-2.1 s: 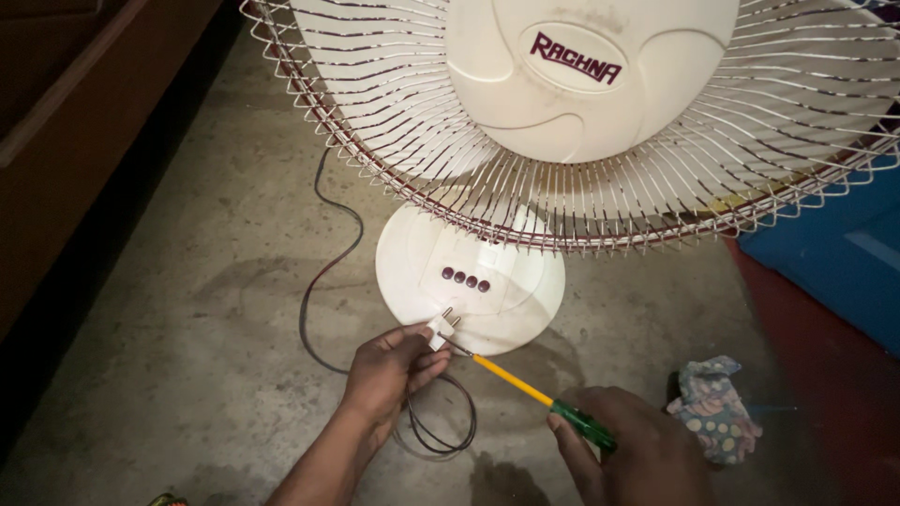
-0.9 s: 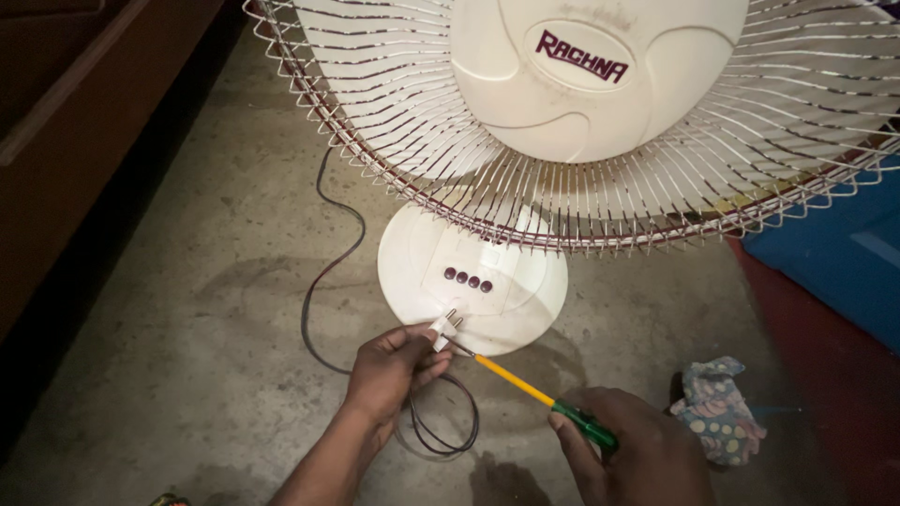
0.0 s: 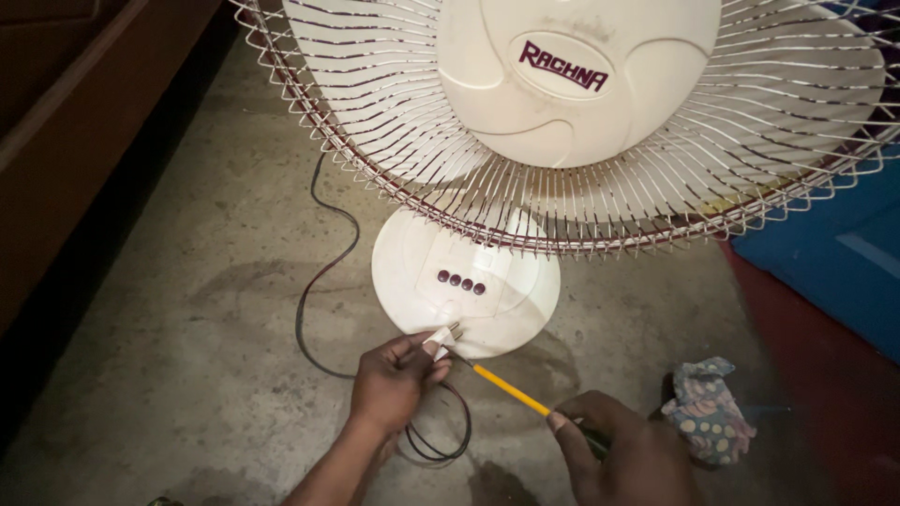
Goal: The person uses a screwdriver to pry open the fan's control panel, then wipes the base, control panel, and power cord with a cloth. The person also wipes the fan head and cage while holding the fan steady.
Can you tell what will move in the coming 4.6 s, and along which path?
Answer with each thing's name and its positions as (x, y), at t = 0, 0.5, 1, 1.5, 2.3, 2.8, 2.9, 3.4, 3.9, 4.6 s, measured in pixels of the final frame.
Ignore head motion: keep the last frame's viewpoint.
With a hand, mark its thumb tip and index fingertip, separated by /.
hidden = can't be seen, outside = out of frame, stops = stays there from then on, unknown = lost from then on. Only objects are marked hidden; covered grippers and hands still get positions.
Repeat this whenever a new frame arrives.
white two-pin plug with cord: (440, 342) (421, 316) (428, 323) (430, 326) (436, 329) (426, 319) (427, 323) (452, 329) (453, 330) (497, 350)
green screwdriver handle: (581, 432) (579, 423) (579, 425) (574, 432) (599, 427) (628, 399) (644, 390) (619, 384) (587, 401) (605, 410)
yellow screwdriver shaft: (502, 384) (489, 369) (494, 371) (494, 368) (506, 373) (526, 341) (560, 337) (616, 323) (596, 334) hidden
patterned cloth: (707, 412) (707, 412) (707, 412) (707, 412) (707, 412) (707, 412) (707, 412) (707, 412) (707, 412) (588, 350)
left hand: (432, 344)/(441, 337) (412, 326)/(423, 325) (417, 331)/(425, 322) (422, 334)/(426, 324) (432, 341)/(436, 329) (418, 329)/(423, 321) (418, 327)/(426, 319) (438, 336)/(453, 327) (440, 337)/(455, 327) (486, 353)/(495, 351)
right hand: (553, 419)/(566, 408) (553, 410)/(563, 414) (556, 416)/(567, 391) (555, 417)/(566, 388) (569, 416)/(572, 406) (599, 390)/(601, 381) (623, 378)/(625, 370) (608, 385)/(608, 364) (583, 420)/(584, 408) (620, 332)/(627, 316)

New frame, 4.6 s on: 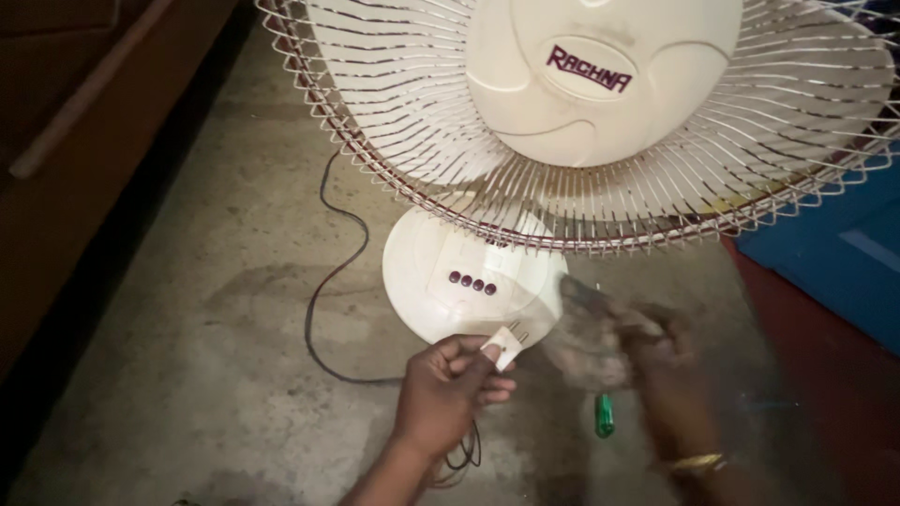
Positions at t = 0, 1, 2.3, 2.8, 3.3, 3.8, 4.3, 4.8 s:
white two-pin plug with cord: (502, 347) (507, 353) hidden (543, 379) (530, 372) (498, 348) (371, 277) (303, 262)
patterned cloth: (593, 342) (548, 358) (559, 369) (584, 378) (572, 373) (551, 374) (488, 440) (483, 397)
left hand: (491, 351)/(499, 348) (498, 366)/(509, 352) (508, 405)/(499, 375) (527, 404)/(514, 367) (519, 401)/(503, 351) (493, 362)/(498, 342) (366, 294)/(374, 291) (306, 277)/(289, 257)
right hand: (623, 329)/(629, 313) (565, 343)/(557, 328) (528, 378)/(534, 338) (594, 347)/(557, 344) (576, 344)/(539, 343) (574, 356)/(552, 339) (484, 451)/(479, 392) (498, 421)/(492, 365)

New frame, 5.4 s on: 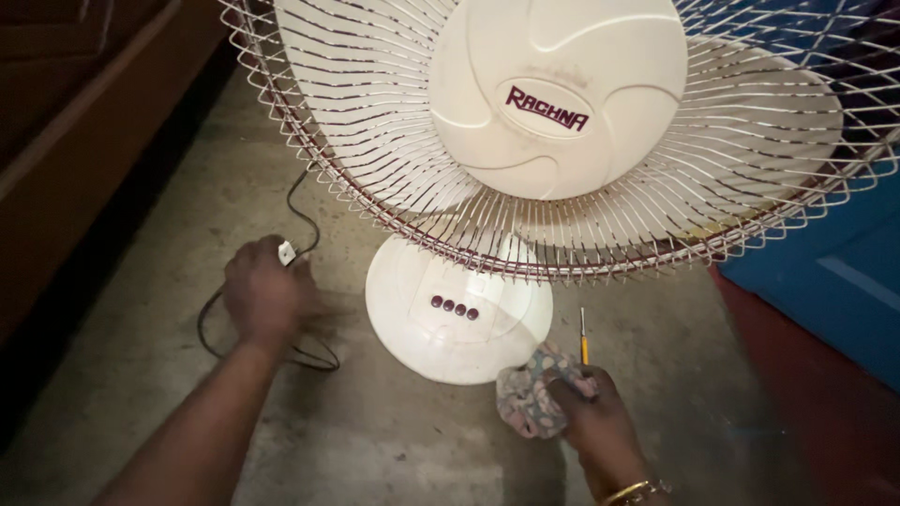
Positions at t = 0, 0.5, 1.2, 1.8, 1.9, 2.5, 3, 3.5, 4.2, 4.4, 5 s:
white two-pin plug with cord: (285, 253) (282, 276) stops
green screwdriver handle: (576, 423) (576, 423) (576, 423) (576, 423) (576, 423) (535, 439) (450, 432) hidden hidden hidden (543, 331)
yellow screwdriver shaft: (584, 342) (584, 342) (584, 342) (584, 342) (584, 342) (494, 386) (420, 359) (403, 353) (429, 411) (313, 305) (446, 339)
patterned cloth: (537, 394) (547, 301) (529, 308) (623, 355) (635, 377) stops
white Rachna table fan: (529, 173) (523, 180) (538, 193) (546, 181) stops
left hand: (303, 263)/(281, 246) (394, 271)/(369, 255) (414, 316)/(373, 285) (380, 340)/(382, 347) (385, 336)/(391, 340) (435, 347)/(461, 353) (411, 353)/(426, 362) (400, 355)/(415, 361) (382, 350)/(397, 356) (320, 310)/(332, 317) (447, 360)/(440, 358)
right hand: (550, 377)/(557, 372) (554, 296)/(554, 290) (506, 315)/(530, 306) (602, 369)/(635, 345) (581, 378)/(609, 369) (538, 426)/(530, 411) (457, 427)/(443, 451) (445, 427)/(438, 450) (439, 442)/(438, 469) (455, 441)/(449, 438) (525, 374)/(519, 355)

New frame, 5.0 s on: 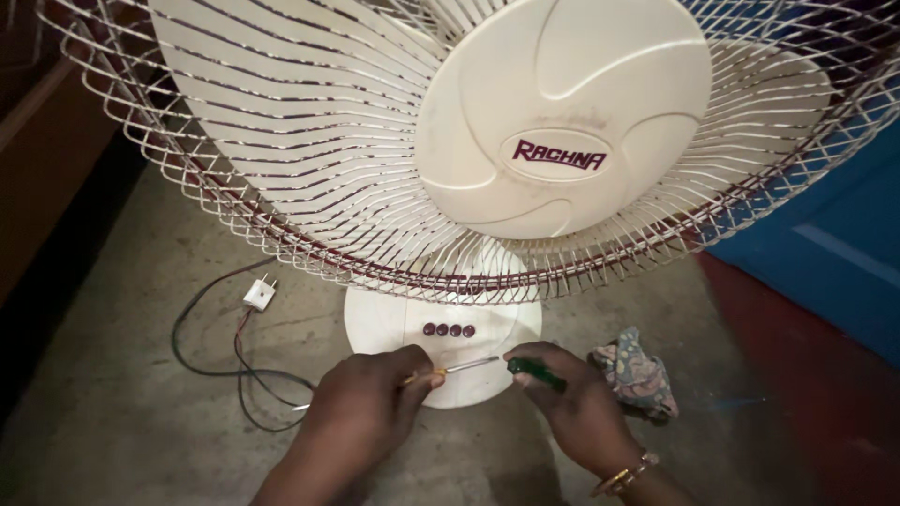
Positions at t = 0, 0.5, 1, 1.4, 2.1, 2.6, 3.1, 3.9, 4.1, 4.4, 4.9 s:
green screwdriver handle: (536, 372) (530, 376) (524, 392) (521, 396) (517, 397) (515, 381) (643, 313) (640, 305) (637, 300) (642, 324) (631, 310)
yellow screwdriver shaft: (429, 374) (444, 383) (455, 391) (463, 395) (467, 398) (462, 386) (567, 302) (569, 296) (563, 297) (558, 314) (550, 302)
left hand: (435, 377)/(428, 373) (450, 384)/(437, 385) (459, 399)/(448, 393) (463, 408)/(447, 407) (465, 411)/(453, 409) (463, 392)/(457, 360) (430, 302)/(436, 296) (467, 298)/(472, 293) (463, 300)/(465, 298) (450, 314)/(457, 318) (446, 300)/(457, 302)
right hand: (520, 381)/(514, 360) (515, 394)/(514, 369) (506, 407)/(504, 383) (499, 416)/(497, 386) (501, 413)/(495, 387) (512, 397)/(505, 378) (618, 317)/(622, 301) (624, 312)/(625, 294) (625, 310)/(631, 298) (616, 335)/(634, 322) (623, 322)/(626, 307)

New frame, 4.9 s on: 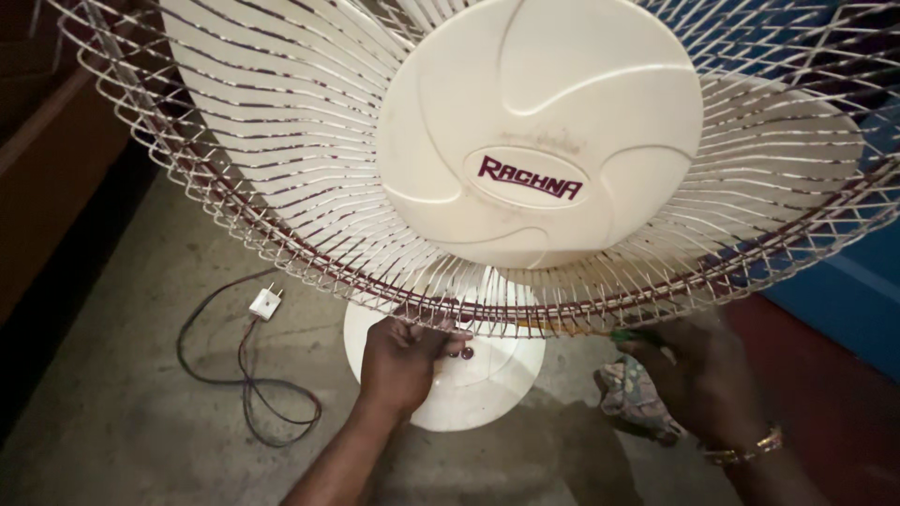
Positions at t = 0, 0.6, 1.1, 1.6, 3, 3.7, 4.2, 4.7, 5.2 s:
green screwdriver handle: (637, 337) (656, 342) (656, 352) (653, 332) (644, 336) (647, 339) (659, 341) (651, 339) (660, 341)
left hand: (447, 325)/(459, 327) (454, 329)/(457, 312) (463, 337)/(461, 315) (466, 337)/(460, 315) (460, 331)/(461, 322) stops
right hand: (629, 349)/(632, 333) (635, 353)/(638, 335) (633, 348)/(649, 352) (637, 347)/(646, 346) (633, 352)/(643, 339) (637, 352)/(636, 332) (636, 344)/(645, 329) (641, 353)/(652, 329) (637, 344)/(642, 329)

